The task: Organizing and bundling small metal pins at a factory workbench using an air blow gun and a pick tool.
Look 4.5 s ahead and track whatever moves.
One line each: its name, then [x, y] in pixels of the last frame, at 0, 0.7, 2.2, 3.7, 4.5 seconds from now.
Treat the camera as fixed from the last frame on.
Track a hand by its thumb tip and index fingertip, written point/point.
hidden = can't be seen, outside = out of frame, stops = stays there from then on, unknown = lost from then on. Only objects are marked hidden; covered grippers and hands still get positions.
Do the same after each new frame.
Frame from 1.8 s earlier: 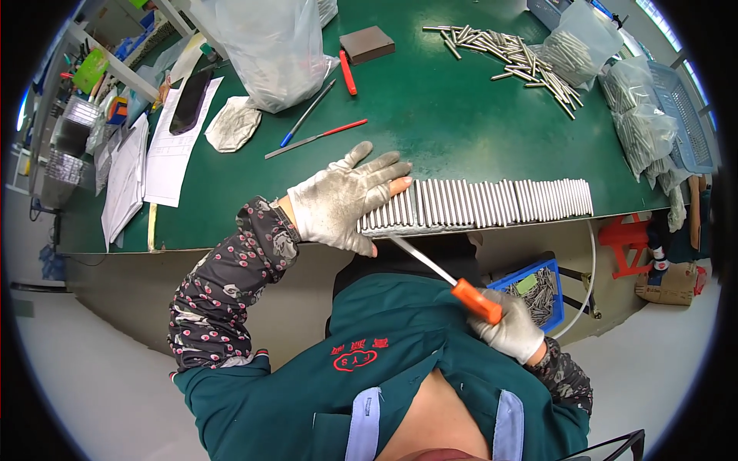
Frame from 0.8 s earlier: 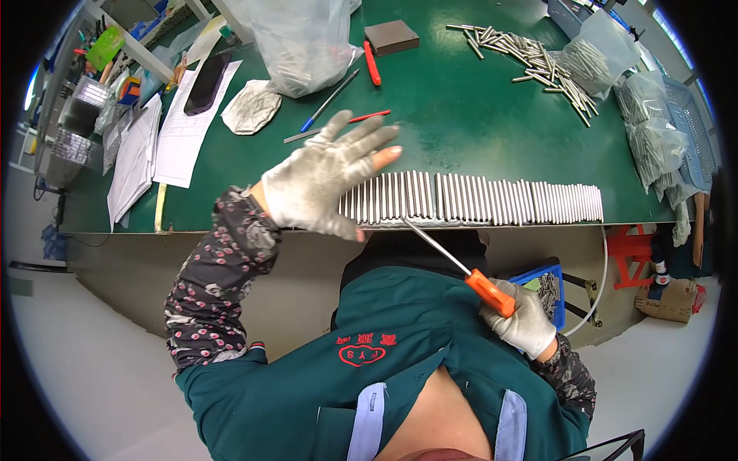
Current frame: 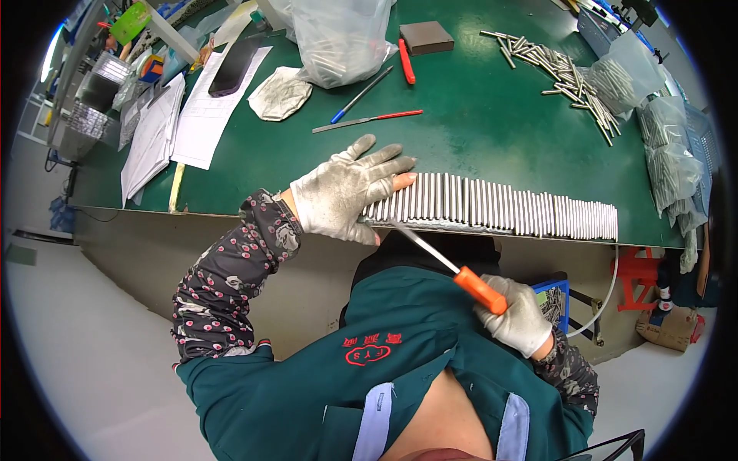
orange air blow gun: [480, 290] [488, 286] [520, 306] [566, 305] [536, 329]
left hand: [378, 251]/[414, 175] [345, 248]/[369, 147] [371, 248]/[394, 156] [521, 176]/[512, 177] [496, 259]/[541, 203]
right hand: [479, 312]/[476, 298] [480, 311]/[480, 293] [507, 326]/[507, 303] [539, 320]/[548, 296] [523, 340]/[526, 325]

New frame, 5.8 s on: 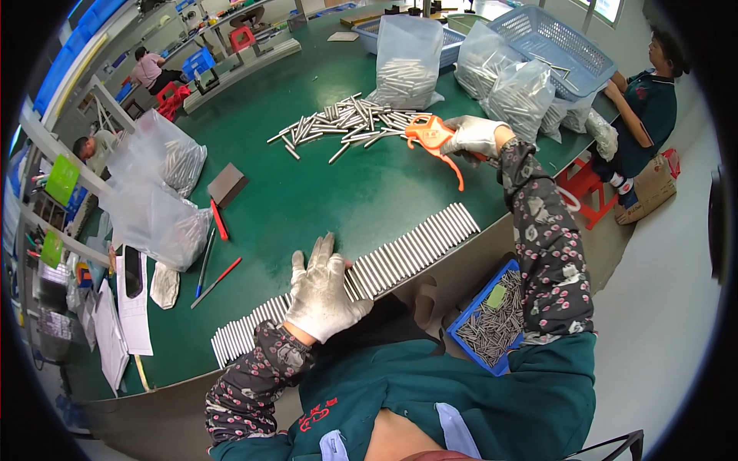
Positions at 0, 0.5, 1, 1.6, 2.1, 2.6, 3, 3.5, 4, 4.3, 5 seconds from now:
orange air blow gun: [431, 135] [452, 137] [445, 145] [451, 148] stops
single metal pin: hidden [334, 229] [359, 216] hidden hidden hidden hidden hidden hidden hidden hidden
row of metal pins: [363, 277] [363, 277] [363, 277] [363, 277] [363, 277] [363, 277] [347, 284] [350, 286] [355, 284] [353, 286] [324, 297]
left hand: [364, 302]/[342, 266] [345, 257]/[316, 209] [361, 241]/[348, 187] [333, 260]/[328, 199] [240, 288]/[218, 259] [215, 318]/[196, 297] [230, 352]/[202, 323] [250, 355]/[223, 323] [246, 355]/[221, 323] [245, 351]/[222, 322] [311, 356]/[282, 304]
right hand: [443, 155]/[443, 147] [457, 147]/[467, 129] [434, 156]/[442, 145] [534, 77]/[524, 81] [514, 229]/[513, 215] [476, 271]/[475, 253] [440, 242]/[446, 209] [460, 240]/[468, 205] [508, 218]/[507, 198] [478, 227]/[480, 202] [349, 334]/[336, 292]

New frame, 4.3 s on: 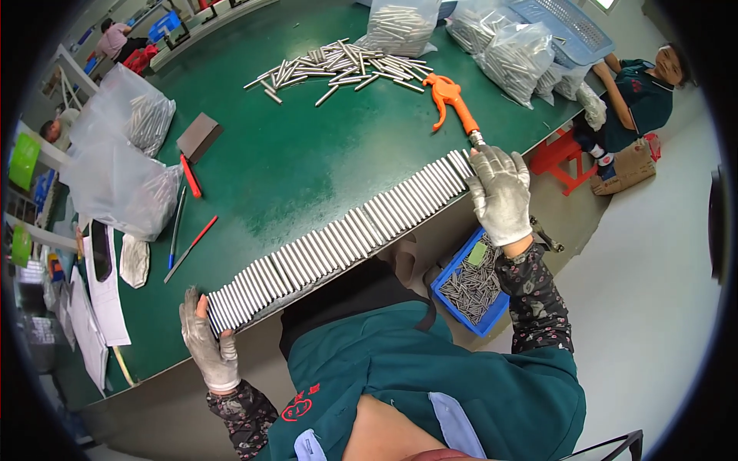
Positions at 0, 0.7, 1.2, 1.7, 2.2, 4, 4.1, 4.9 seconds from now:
row of metal pins: [346, 242] [320, 252] [319, 247] [311, 256] [277, 271] [385, 215] stops
left hand: [229, 328]/[199, 297] [303, 326]/[266, 268] [322, 278]/[282, 235] [303, 300]/[255, 244] [239, 342]/[195, 305] [235, 337]/[202, 317] [237, 335]/[205, 315] [237, 322]/[224, 305]
right hand: [475, 179]/[477, 153] [344, 297]/[327, 250] [327, 283]/[310, 221] [315, 314]/[293, 253] [292, 330]/[265, 281] [250, 297]/[239, 264] [246, 300]/[234, 268] [229, 306]/[213, 279]

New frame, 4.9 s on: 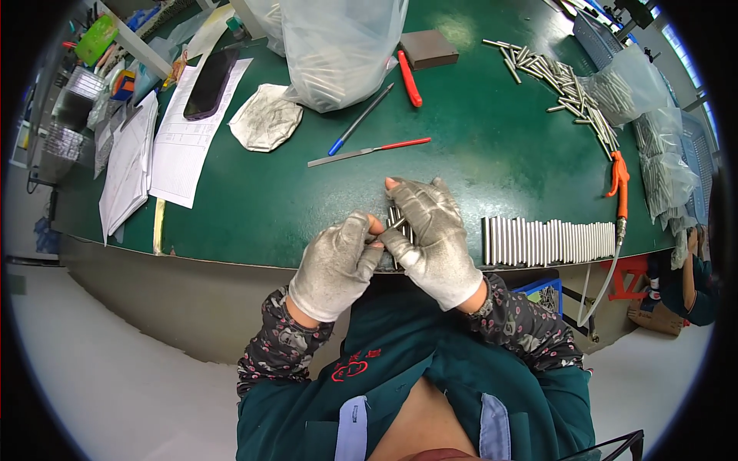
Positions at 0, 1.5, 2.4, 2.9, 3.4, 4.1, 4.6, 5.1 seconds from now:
bundle of metal pins: [398, 228] [392, 268] [421, 284] [446, 159] [434, 165] [436, 163] [424, 161] [416, 167]
left hand: [377, 254]/[377, 230] [359, 277]/[404, 258] [451, 314]/[446, 271] [463, 191]/[451, 144] [457, 201]/[449, 129] [452, 188]/[430, 99] [441, 183]/[432, 103] [425, 183]/[432, 108]
right hand: [390, 236]/[386, 197] [379, 278]/[379, 246] [479, 291]/[461, 241] [458, 177]/[461, 153] [436, 180]/[442, 148] [457, 173]/[453, 154] [515, 159]/[505, 143] [603, 187]/[606, 194]

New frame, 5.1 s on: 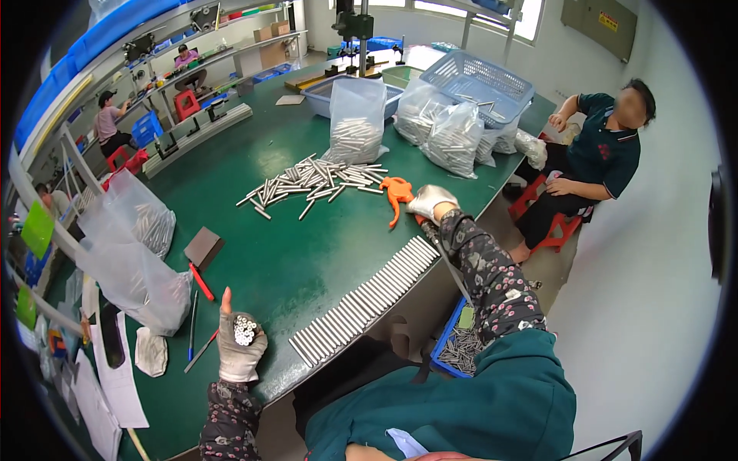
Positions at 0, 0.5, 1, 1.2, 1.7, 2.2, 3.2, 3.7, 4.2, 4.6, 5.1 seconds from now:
orange air blow gun: [400, 192] [459, 203] [483, 196] [514, 139] [381, 260] [323, 298] [316, 289] [330, 290] [337, 284] [340, 283] [337, 296]
bundle of metal pins: [244, 331] [245, 328] [243, 328] [248, 324] [257, 317] stops
left hand: [261, 335]/[225, 288] [263, 333]/[227, 286] [260, 333]/[225, 288] [263, 332]/[230, 286] [276, 329]/[230, 278] [277, 327]/[245, 282] [277, 327]/[261, 303] [278, 325]/[260, 306] stops
right hand: [408, 207]/[420, 205] [464, 218]/[427, 218] [492, 204]/[461, 209] [506, 133]/[496, 139] [397, 286]/[388, 267] [347, 314]/[346, 287] [340, 308]/[343, 284] [353, 302]/[357, 278] [359, 302]/[363, 277] [365, 306]/[367, 280] [363, 313]/[363, 288]

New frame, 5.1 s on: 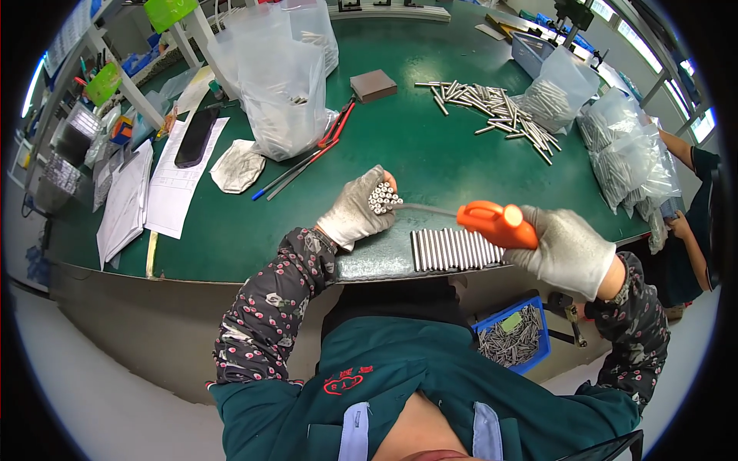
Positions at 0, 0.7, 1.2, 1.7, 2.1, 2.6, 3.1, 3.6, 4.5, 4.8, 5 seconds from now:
orange air blow gun: [498, 224] [484, 219] [483, 206] [492, 219] [502, 219] [515, 211] [592, 172] [552, 174] [562, 176] stops
bundle of metal pins: [384, 198] [381, 199] [382, 197] [381, 200] [379, 200] [382, 199] [360, 205] [357, 205] hidden hidden hidden
left hand: [393, 216]/[391, 192] [394, 217]/[393, 178] [391, 217]/[392, 166] [393, 217]/[393, 172] [391, 218]/[390, 193] [390, 216]/[388, 192] [372, 219]/[370, 195] [370, 222]/[370, 193] [384, 213]/[385, 177] [376, 224]/[373, 191] [370, 228]/[358, 206]
right hand: [510, 254]/[517, 232] [497, 248]/[504, 226] [494, 238]/[504, 220] [504, 244]/[514, 223] [517, 248]/[523, 229] [522, 235]/[523, 218] [580, 181]/[581, 187] [554, 185]/[563, 176] [329, 214]/[345, 168] [335, 197]/[350, 169] [326, 206]/[340, 189]

